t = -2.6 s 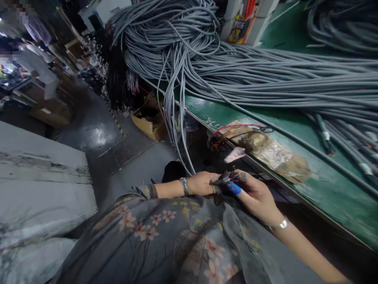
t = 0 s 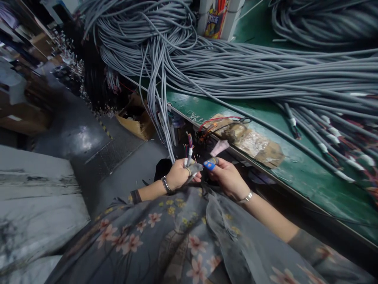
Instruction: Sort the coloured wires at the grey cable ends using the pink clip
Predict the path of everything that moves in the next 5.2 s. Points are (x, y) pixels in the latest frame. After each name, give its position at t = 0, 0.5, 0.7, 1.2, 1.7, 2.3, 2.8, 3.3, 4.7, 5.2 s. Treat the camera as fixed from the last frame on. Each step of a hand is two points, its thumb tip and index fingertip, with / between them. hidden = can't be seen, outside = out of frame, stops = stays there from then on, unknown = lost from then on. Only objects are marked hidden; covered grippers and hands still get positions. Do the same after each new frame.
grey cable ends with coloured wires: (189, 161) (190, 162) (194, 163) (184, 155) (196, 151) (197, 151) (195, 153) (198, 153) (188, 160) (193, 156)
left hand: (207, 163)/(197, 168) (207, 164)/(198, 175) (210, 167)/(199, 178) (204, 160)/(192, 169) (212, 161)/(201, 164) (212, 161)/(201, 164) (215, 159)/(202, 166) (218, 158)/(203, 166) (205, 161)/(197, 170) (212, 158)/(202, 167)
right hand: (204, 162)/(209, 167) (203, 164)/(205, 166) (202, 165)/(203, 165) (223, 153)/(218, 160) (222, 140)/(213, 147) (228, 137)/(214, 148) (223, 141)/(214, 149) (225, 138)/(212, 147) (206, 164)/(209, 167) (222, 145)/(212, 155)

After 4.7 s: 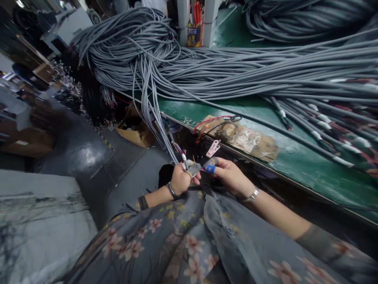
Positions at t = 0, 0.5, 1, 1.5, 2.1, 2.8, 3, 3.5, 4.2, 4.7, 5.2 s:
grey cable ends with coloured wires: (187, 164) (191, 160) (192, 159) (191, 164) (199, 166) (192, 165) (187, 165) (189, 165) (184, 163) (187, 155) (189, 154)
left hand: (203, 164)/(197, 173) (208, 160)/(201, 170) (210, 160)/(202, 171) (210, 165)/(200, 173) (213, 175)/(204, 179) (209, 167)/(202, 174) (204, 165)/(200, 173) (207, 166)/(201, 173) (200, 161)/(196, 169) (205, 159)/(200, 167) (206, 160)/(202, 167)
right hand: (203, 167)/(208, 169) (216, 146)/(209, 157) (220, 139)/(209, 151) (220, 142)/(208, 155) (208, 165)/(207, 169) (202, 163)/(209, 166) (203, 162)/(209, 167) (201, 162)/(206, 166) (207, 162)/(214, 169) (216, 140)/(208, 149) (221, 138)/(209, 149)

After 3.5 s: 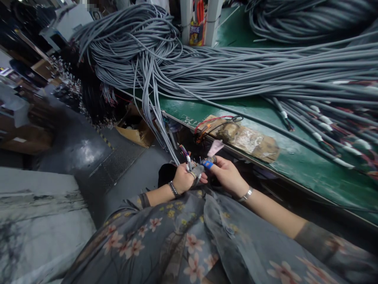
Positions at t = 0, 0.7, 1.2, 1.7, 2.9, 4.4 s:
grey cable ends with coloured wires: (190, 164) (185, 162) (188, 155) (190, 154) (193, 159) (189, 158)
left hand: (209, 166)/(202, 173) (201, 161)/(196, 169) (206, 159)/(200, 167) (207, 160)/(202, 167) (212, 161)/(204, 170) (206, 156)/(200, 164)
right hand: (202, 162)/(207, 166) (208, 162)/(215, 169) (218, 140)/(209, 149) (222, 138)/(210, 148) (218, 139)/(209, 148) (222, 140)/(211, 150)

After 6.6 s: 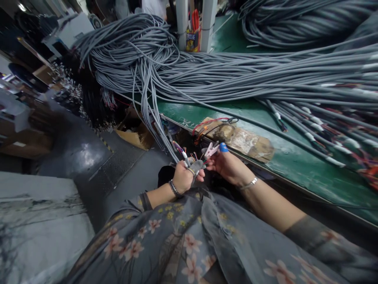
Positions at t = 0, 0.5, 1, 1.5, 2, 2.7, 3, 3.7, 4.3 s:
grey cable ends with coloured wires: (188, 162) (193, 161) (187, 162) (188, 161) (189, 160) (198, 171) (190, 166) (189, 160) (189, 164)
left hand: (204, 160)/(199, 169) (211, 160)/(203, 170) (204, 159)/(199, 169) (205, 157)/(198, 167) (205, 157)/(199, 168) (215, 176)/(204, 180) (206, 167)/(199, 174) (206, 156)/(200, 165) (204, 163)/(198, 171)
right hand: (214, 142)/(207, 155) (216, 141)/(207, 151) (213, 144)/(207, 151) (215, 144)/(208, 153) (214, 141)/(206, 148) (201, 168)/(206, 169) (216, 158)/(210, 166) (218, 139)/(206, 150) (214, 152)/(206, 160)

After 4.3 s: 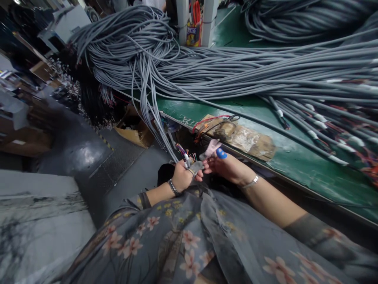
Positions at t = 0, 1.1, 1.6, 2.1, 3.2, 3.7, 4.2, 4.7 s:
right hand: (215, 150)/(206, 159) (206, 159)/(211, 162) (200, 163)/(206, 165) (200, 161)/(205, 164) (217, 137)/(206, 146) (217, 138)/(209, 147) (217, 139)/(205, 148) (222, 137)/(207, 149)

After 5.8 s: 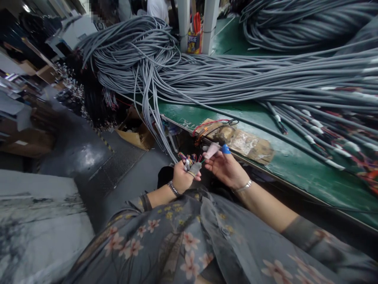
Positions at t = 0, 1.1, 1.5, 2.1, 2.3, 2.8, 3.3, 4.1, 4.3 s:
grey cable ends with coloured wires: (188, 165) (195, 179) (171, 168) (190, 170) (188, 168) (188, 171) (184, 169) (188, 169) (187, 169)
left hand: (204, 162)/(196, 169) (204, 186)/(208, 178) (182, 162)/(185, 169) (203, 173)/(203, 169) (200, 168)/(197, 173) (205, 172)/(196, 177) (201, 166)/(194, 173) (204, 167)/(199, 179) (203, 166)/(197, 176)
right hand: (221, 143)/(211, 155) (205, 174)/(204, 177) (200, 173)/(203, 172) (196, 177)/(197, 167) (200, 170)/(202, 166) (196, 167)/(203, 169) (200, 168)/(204, 172) (201, 166)/(206, 170) (203, 165)/(207, 169)

